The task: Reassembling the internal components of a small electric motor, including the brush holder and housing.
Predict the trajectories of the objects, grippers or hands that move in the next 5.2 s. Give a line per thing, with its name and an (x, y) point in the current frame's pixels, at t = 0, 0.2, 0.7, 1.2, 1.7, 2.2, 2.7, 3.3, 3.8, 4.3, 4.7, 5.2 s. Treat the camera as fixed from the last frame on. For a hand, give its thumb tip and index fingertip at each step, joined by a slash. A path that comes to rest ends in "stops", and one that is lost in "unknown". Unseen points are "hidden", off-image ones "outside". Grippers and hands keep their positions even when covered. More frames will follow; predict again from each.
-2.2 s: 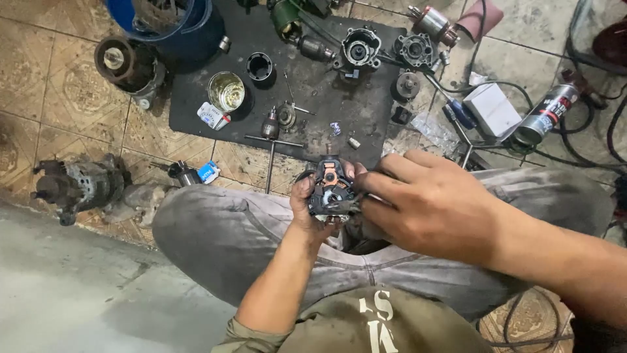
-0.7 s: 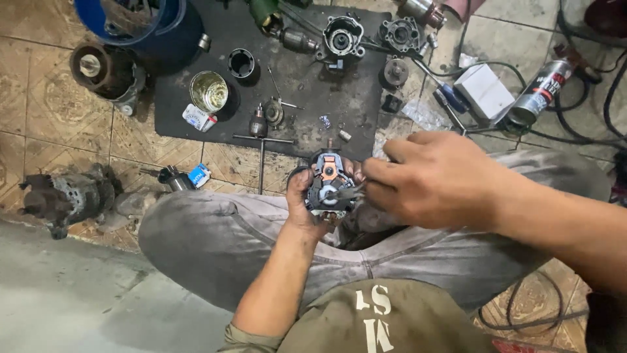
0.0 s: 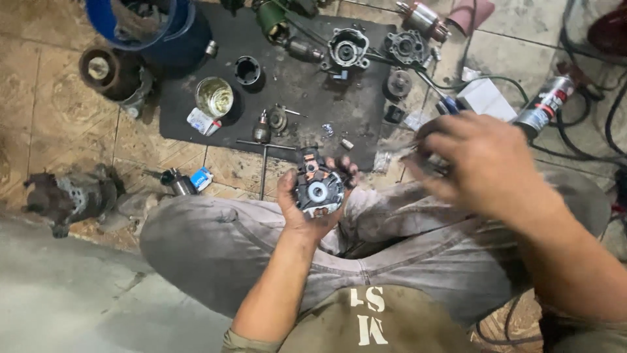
black brush holder with copper contacts: (319, 186) (322, 186) (328, 188) (321, 193) (323, 189) (320, 189) (321, 188) (320, 195) (330, 191) (332, 191) (336, 188) (331, 188)
left hand: (291, 175)/(330, 167) (294, 172)/(334, 162) (307, 166)/(330, 162) (310, 171)/(334, 165) (310, 174)/(332, 169) (301, 180)/(334, 172) (297, 187)/(327, 171) (299, 182)/(331, 170) (320, 176)/(333, 162) (329, 172)/(337, 169) (333, 168)/(342, 163) (330, 163)/(340, 163)
right hand: (412, 162)/(429, 161) (405, 160)/(419, 161) (332, 179)/(330, 160) (331, 204)/(331, 192) (327, 202)/(348, 203) (329, 210)/(322, 197) (334, 253)/(313, 197) (342, 199)/(335, 179) (339, 204)/(337, 197) (350, 205)/(353, 202) (353, 204)/(352, 195) (352, 196)/(355, 193)

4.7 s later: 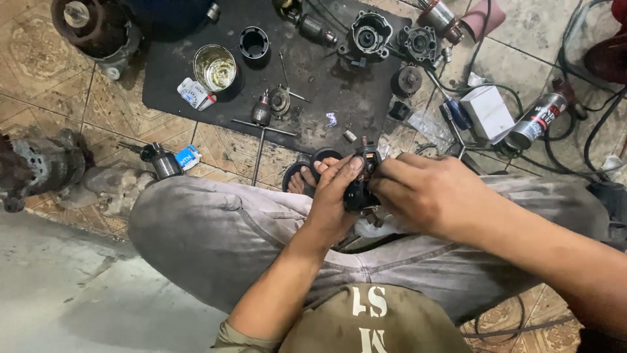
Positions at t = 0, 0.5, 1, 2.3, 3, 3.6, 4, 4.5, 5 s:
black brush holder with copper contacts: (360, 181) (358, 180) (358, 182) (346, 186) (359, 194) (360, 194) (363, 202) (368, 203) (370, 209)
left hand: (357, 160)/(363, 155) (360, 154)/(368, 155) (356, 157)/(365, 163) (318, 165)/(357, 161) (339, 178)/(373, 179) (344, 177)/(362, 170) (355, 180)/(376, 176) (367, 177)/(379, 180) (373, 179)/(388, 188)
right hand: (381, 199)/(380, 190) (384, 191)/(385, 188) (388, 201)/(380, 195) (382, 246)/(391, 204) (369, 228)/(367, 214) (369, 220)/(378, 208) (384, 229)/(371, 222) (374, 217)/(387, 225) (376, 224)/(377, 227)

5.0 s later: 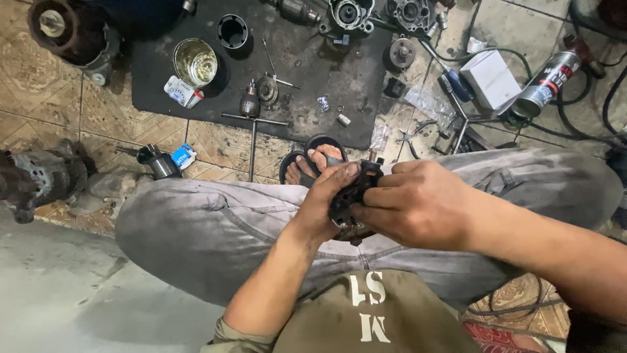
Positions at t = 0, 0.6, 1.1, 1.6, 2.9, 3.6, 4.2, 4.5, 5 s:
black brush holder with copper contacts: (353, 198) (356, 202) (342, 187) (346, 190) (347, 185) (354, 187) (356, 190) (360, 192) (353, 191)
left hand: (355, 167)/(373, 174) (365, 167)/(363, 181) (323, 160)/(360, 163) (334, 165)/(346, 152) (338, 162)/(352, 168) (347, 174)/(359, 163) (346, 179)/(353, 158) (351, 183)/(360, 165) (341, 172)/(355, 166)
right hand: (357, 214)/(360, 217) (363, 205)/(382, 208) (355, 227)/(358, 210) (368, 222)/(362, 203) (369, 202)/(381, 206) (369, 205)/(391, 200) (371, 208)/(380, 204) (379, 215)/(397, 206) (369, 202)/(368, 171)

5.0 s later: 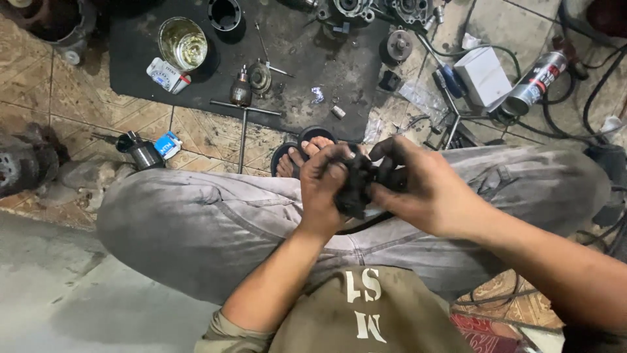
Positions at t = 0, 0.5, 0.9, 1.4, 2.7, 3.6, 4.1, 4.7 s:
black brush holder with copper contacts: (355, 184) (320, 182) (322, 184) (337, 178) (380, 215) (424, 225) outside outside
left hand: (346, 164)/(357, 159) (286, 149)/(325, 165) (297, 147)/(337, 152) (313, 154)/(339, 148) (356, 150)/(415, 165) (390, 204)/(405, 204) (356, 168)/(369, 162) (348, 107)/(360, 108)
right hand: (370, 196)/(369, 164) (391, 174)/(389, 156) (368, 170)/(373, 147) (387, 166)/(382, 146) (386, 236)/(364, 197) (415, 261)/(433, 192) (410, 52)/outside (346, 24)/outside

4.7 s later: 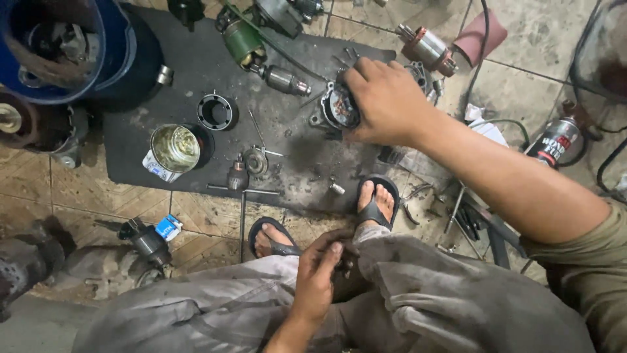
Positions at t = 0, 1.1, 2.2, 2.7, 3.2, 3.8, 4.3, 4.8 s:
left hand: (339, 241)/(353, 234) (328, 226)/(342, 220) (326, 227)/(340, 220) (326, 226)/(338, 217) (317, 226)/(327, 218) (295, 153)/(297, 144) (327, 116)/(313, 99) (325, 112)/(313, 98)
right hand: (335, 143)/(348, 84) (330, 137)/(347, 90) (354, 138)/(339, 82) (360, 135)/(347, 79) unknown

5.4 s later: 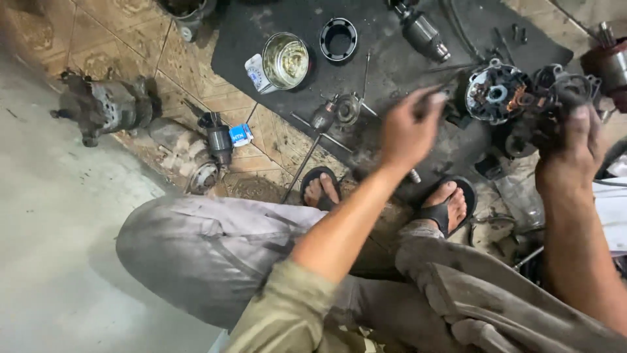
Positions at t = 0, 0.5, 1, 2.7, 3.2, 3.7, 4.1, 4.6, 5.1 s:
black brush holder with copper contacts: (500, 94) (500, 94) (500, 94) (500, 94) (500, 94) (500, 94) (500, 94) (501, 89) (507, 105)
T-handle socket wrench: (308, 158) (317, 149) (411, 221) hidden hidden hidden hidden hidden hidden
left hand: (440, 97)/(442, 90) (305, 167)/(304, 165) (345, 198)/(352, 188) unknown
right hand: (581, 109)/(562, 95) (519, 135)/(508, 132) (436, 221)/(422, 182) unknown

